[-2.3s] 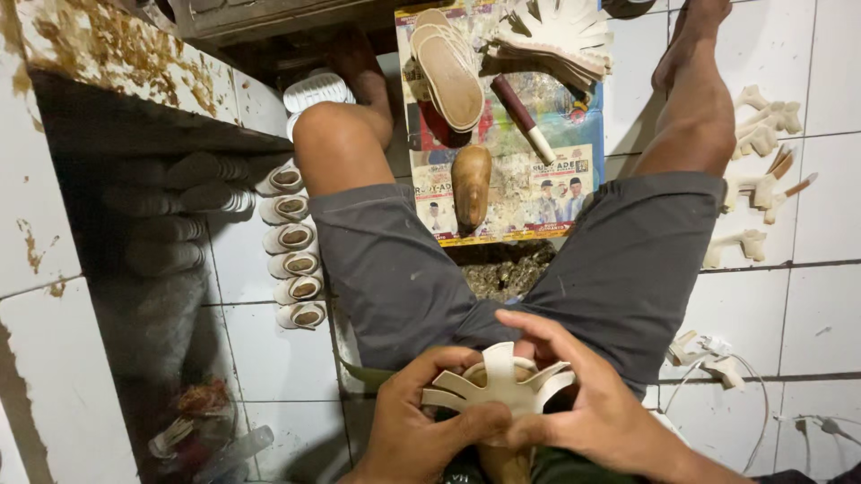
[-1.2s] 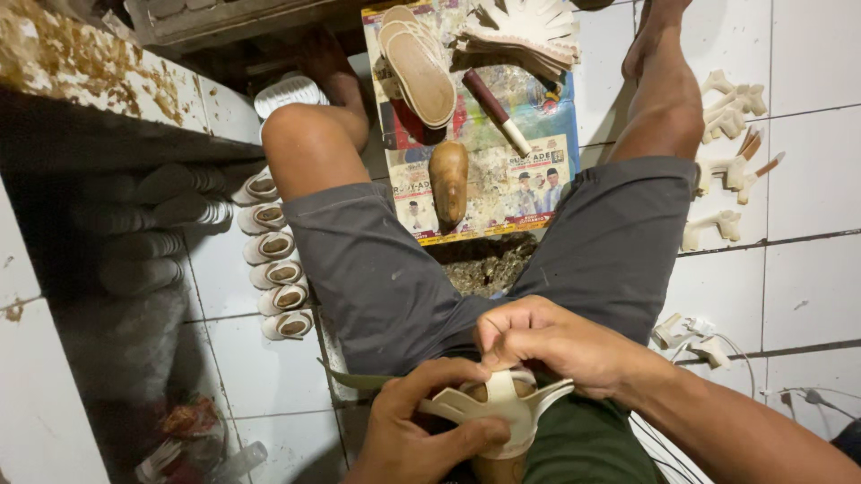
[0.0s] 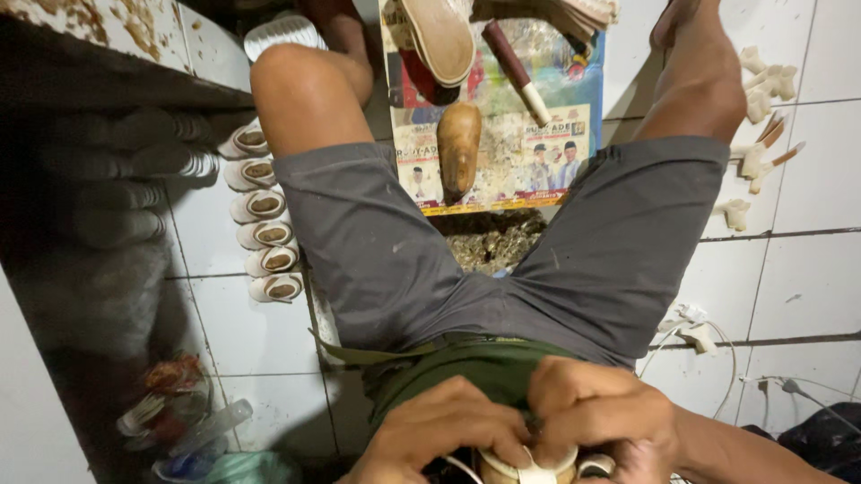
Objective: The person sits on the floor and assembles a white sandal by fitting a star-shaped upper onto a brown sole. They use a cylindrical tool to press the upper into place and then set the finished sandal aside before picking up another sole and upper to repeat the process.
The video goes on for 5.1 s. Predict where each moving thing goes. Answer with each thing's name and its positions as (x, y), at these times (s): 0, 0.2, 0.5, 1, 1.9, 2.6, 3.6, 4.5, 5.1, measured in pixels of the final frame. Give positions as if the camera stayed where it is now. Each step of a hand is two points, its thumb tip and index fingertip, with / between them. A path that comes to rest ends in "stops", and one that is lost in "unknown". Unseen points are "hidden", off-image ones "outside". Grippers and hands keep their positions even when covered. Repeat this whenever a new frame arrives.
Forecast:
left hand: outside/(505, 456) (507, 476)/(492, 415) (455, 442)/(452, 373) (429, 434)/(427, 371) (475, 471)/(473, 399) (470, 417)/(470, 365) (519, 460)/(516, 374) (501, 397)/(516, 352) (481, 410)/(495, 388)
right hand: outside/(548, 455) (566, 437)/(532, 408) (548, 401)/(497, 343) (503, 385)/(490, 376) (517, 415)/(441, 312) (528, 383)/(521, 370) (558, 441)/(459, 310) (584, 438)/(551, 372) (553, 422)/(536, 296)

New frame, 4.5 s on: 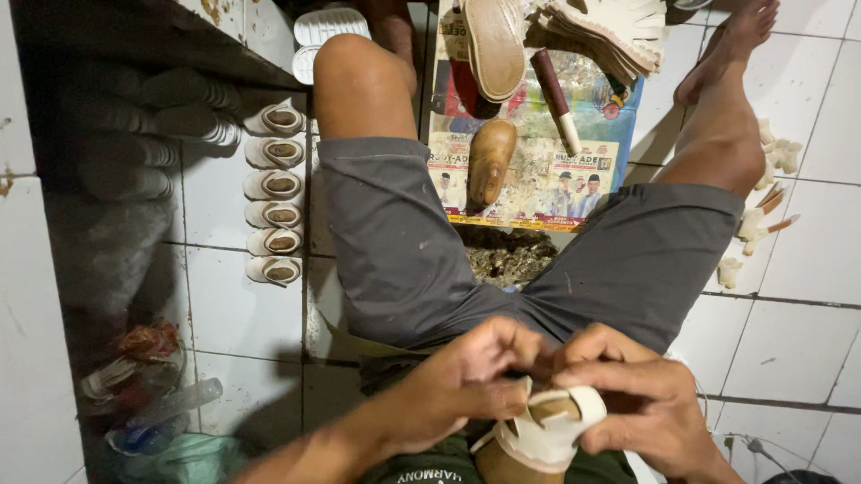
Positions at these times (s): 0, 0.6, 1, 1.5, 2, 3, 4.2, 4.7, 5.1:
left hand: (518, 397)/(533, 357) (505, 404)/(519, 385) (517, 393)/(504, 402) (529, 401)/(558, 346) (517, 429)/(511, 384) (575, 220)/(591, 149) (650, 174)/(649, 164) (654, 272)/(639, 207) (645, 275)/(623, 208)
right hand: (591, 449)/(562, 382) (562, 429)/(556, 308) (561, 451)/(577, 300) (574, 467)/(602, 315) (545, 435)/(550, 298) (691, 347)/(682, 347) (741, 327)/(783, 316) (662, 304)/(726, 266) (635, 304)/(704, 269)

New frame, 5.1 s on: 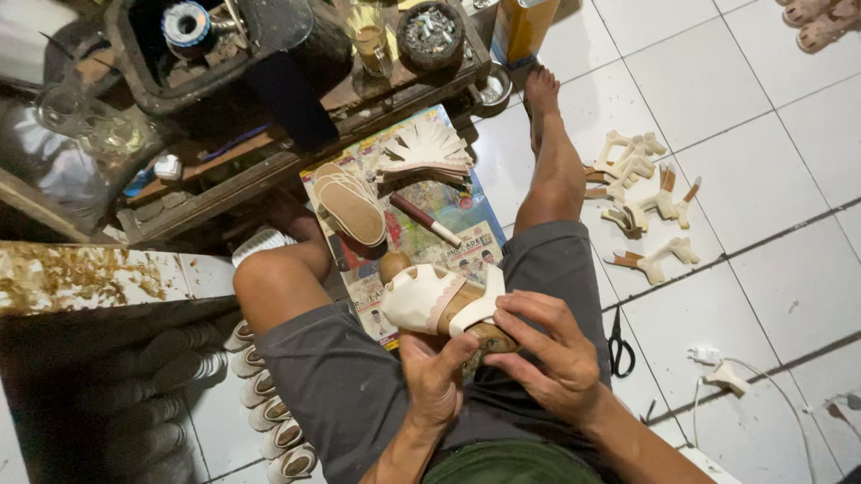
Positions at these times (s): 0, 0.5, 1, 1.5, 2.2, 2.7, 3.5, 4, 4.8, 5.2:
left hand: (470, 337)/(450, 291) (447, 334)/(428, 299) (393, 322)/(412, 302) (430, 363)/(412, 324) (407, 352)/(405, 323) (423, 370)/(400, 333) (455, 303)/(438, 285) (452, 311)/(432, 298) (284, 351)/(280, 338) (294, 346)/(290, 335)
right hand: (489, 360)/(499, 314) (478, 351)/(482, 306) (467, 333)/(468, 293) (458, 370)/(457, 327) (453, 364)/(452, 321) (461, 380)/(456, 339) (496, 283)/(483, 272) (498, 291)/(488, 280) (286, 342)/(264, 317) (286, 328)/(299, 317)

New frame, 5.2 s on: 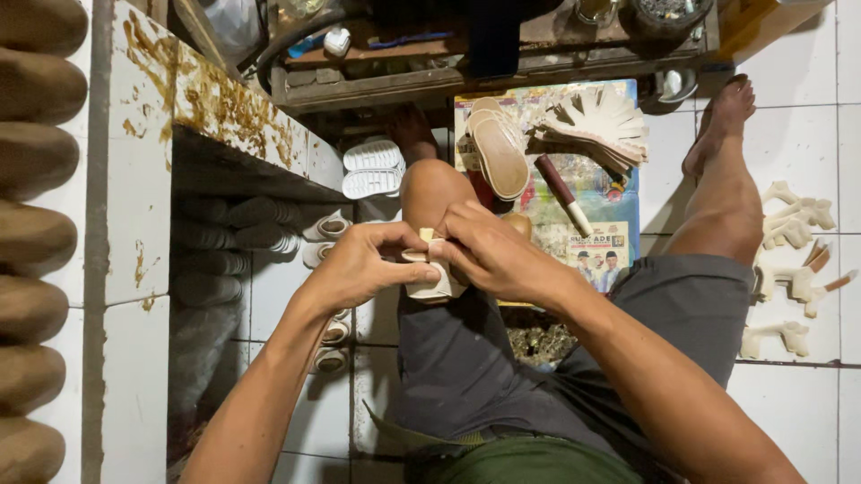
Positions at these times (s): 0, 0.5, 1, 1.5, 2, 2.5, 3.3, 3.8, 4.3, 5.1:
left hand: (432, 275)/(427, 261) (437, 262)/(429, 254) (386, 258)/(410, 235) (383, 307)/(430, 280) (445, 273)/(441, 258) (447, 278)/(442, 265) (450, 290)/(446, 271) (453, 332)/(442, 290) (450, 341)/(437, 324) (480, 311)/(540, 296)
right hand: (434, 254)/(445, 248) (467, 218)/(452, 203) (548, 240)/(544, 220) (501, 288)/(491, 270) (475, 269)/(462, 222) (455, 258)/(459, 251) (451, 276)/(458, 262) (457, 320)/(471, 238) (480, 326)/(476, 260) (508, 228)/(498, 243)

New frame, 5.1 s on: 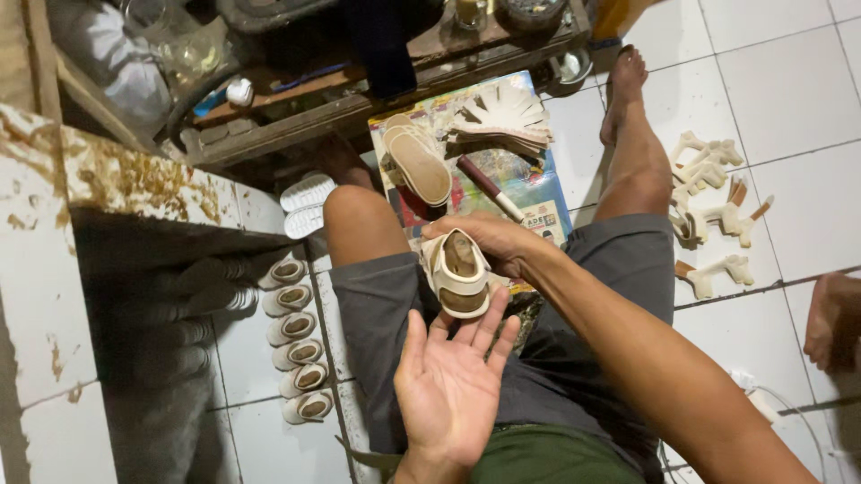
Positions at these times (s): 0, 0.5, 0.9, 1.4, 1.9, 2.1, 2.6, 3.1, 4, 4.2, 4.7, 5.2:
left hand: (407, 311)/(463, 284) (425, 317)/(468, 303) (430, 323)/(442, 324) (417, 334)/(440, 321) (406, 334)/(380, 323) (376, 312)/(348, 311) (385, 315)/(353, 314) (393, 324)/(371, 316) (400, 307)/(456, 279) (411, 311)/(460, 288) (420, 307)/(456, 297) (386, 313)/(364, 304)
right hand: (429, 227)/(426, 245) (433, 245)/(455, 242) (455, 272)/(449, 242) (440, 282)/(437, 250) (458, 283)/(425, 222) (402, 283)/(378, 235) (364, 268)/(363, 254) (418, 261)/(374, 220) (421, 216)/(421, 232) (422, 230)/(430, 233) (434, 256)/(438, 229) (428, 283)/(405, 228)

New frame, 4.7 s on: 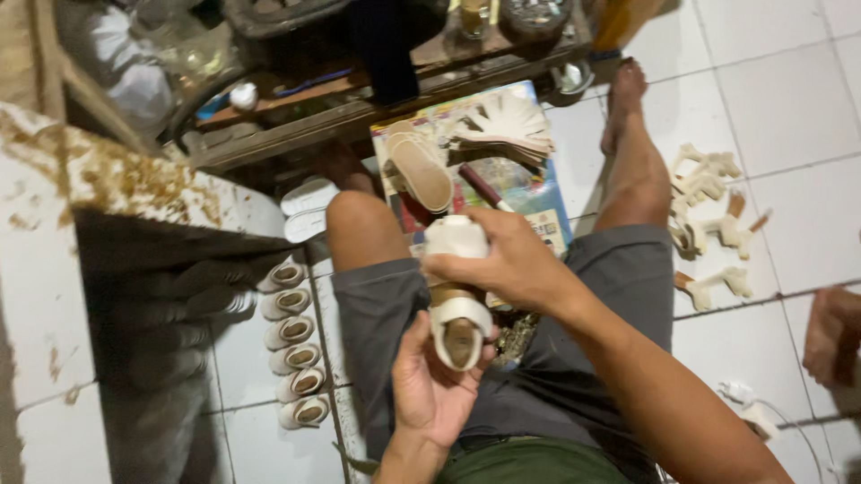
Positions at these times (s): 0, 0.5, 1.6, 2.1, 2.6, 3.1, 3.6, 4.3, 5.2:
left hand: (419, 317)/(456, 308) (384, 323)/(363, 313) (385, 325)/(357, 324) (385, 326)/(355, 325) (386, 329)/(362, 326) (396, 314)/(355, 301) (447, 307)/(412, 239) (393, 258)/(378, 209) (427, 267)/(460, 244)
right hand: (435, 266)/(438, 240) (428, 294)/(406, 238) (401, 297)/(378, 279) (384, 281)/(381, 271) (429, 303)/(387, 287) (438, 269)/(417, 231) (478, 286)/(462, 244) (462, 308)/(469, 236) (485, 322)/(479, 276)

